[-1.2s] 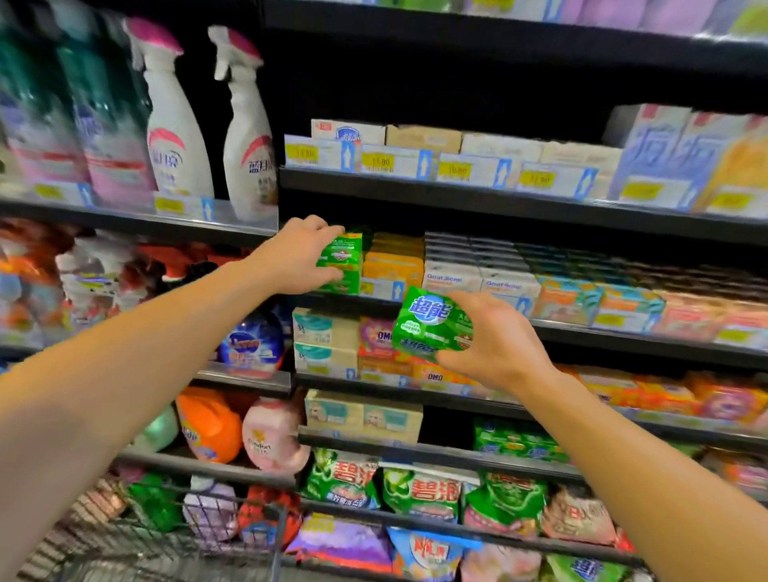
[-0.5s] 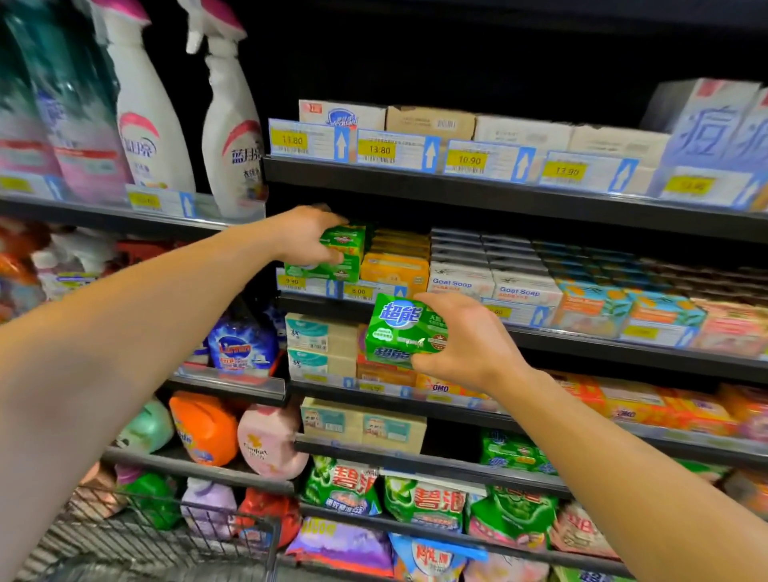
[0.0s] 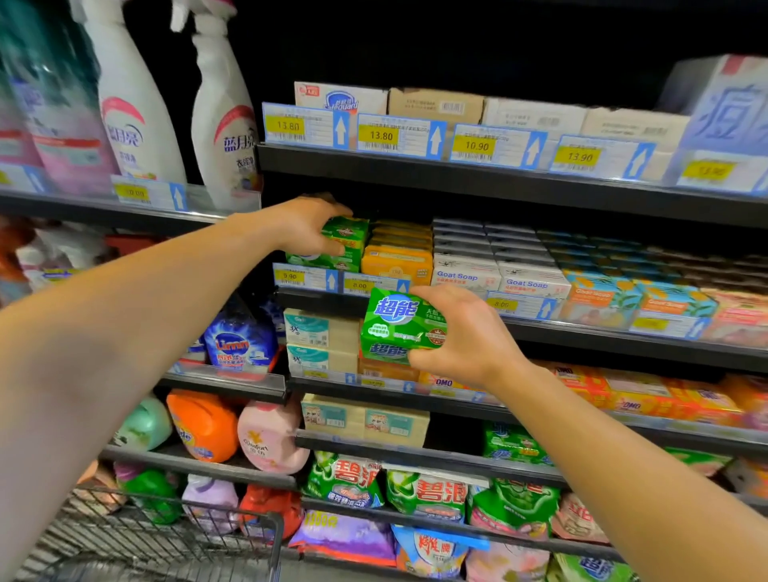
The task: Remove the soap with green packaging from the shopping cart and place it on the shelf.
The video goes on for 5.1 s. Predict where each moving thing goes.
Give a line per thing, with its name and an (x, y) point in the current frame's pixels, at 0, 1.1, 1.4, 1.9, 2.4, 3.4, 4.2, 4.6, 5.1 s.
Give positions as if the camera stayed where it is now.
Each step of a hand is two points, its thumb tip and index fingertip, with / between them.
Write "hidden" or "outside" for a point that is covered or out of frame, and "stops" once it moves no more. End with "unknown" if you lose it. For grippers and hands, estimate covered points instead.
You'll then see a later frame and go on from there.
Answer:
green packaged soap bar: (335, 244) (337, 257) (340, 256) (311, 242) hidden hidden hidden hidden hidden
green packaged soap bar: (404, 325) (382, 338) (383, 335) (353, 290) (302, 251) (328, 254) (331, 255) (307, 242) (307, 242)
left hand: (345, 247)/(348, 206) (332, 247)/(340, 239) (334, 247)/(341, 236) (354, 331)/(363, 249) (301, 275)/(298, 206) (331, 272)/(335, 215) (326, 261)/(338, 235) (386, 272)/(381, 242) (401, 272)/(386, 229)
right hand: (409, 349)/(413, 279) (390, 360)/(391, 292) (392, 356)/(395, 290) (354, 317)/(373, 250) (383, 292)/(401, 234) (390, 290)/(392, 247) (392, 292)/(390, 249) (422, 265)/(424, 242) (419, 264)/(424, 241)

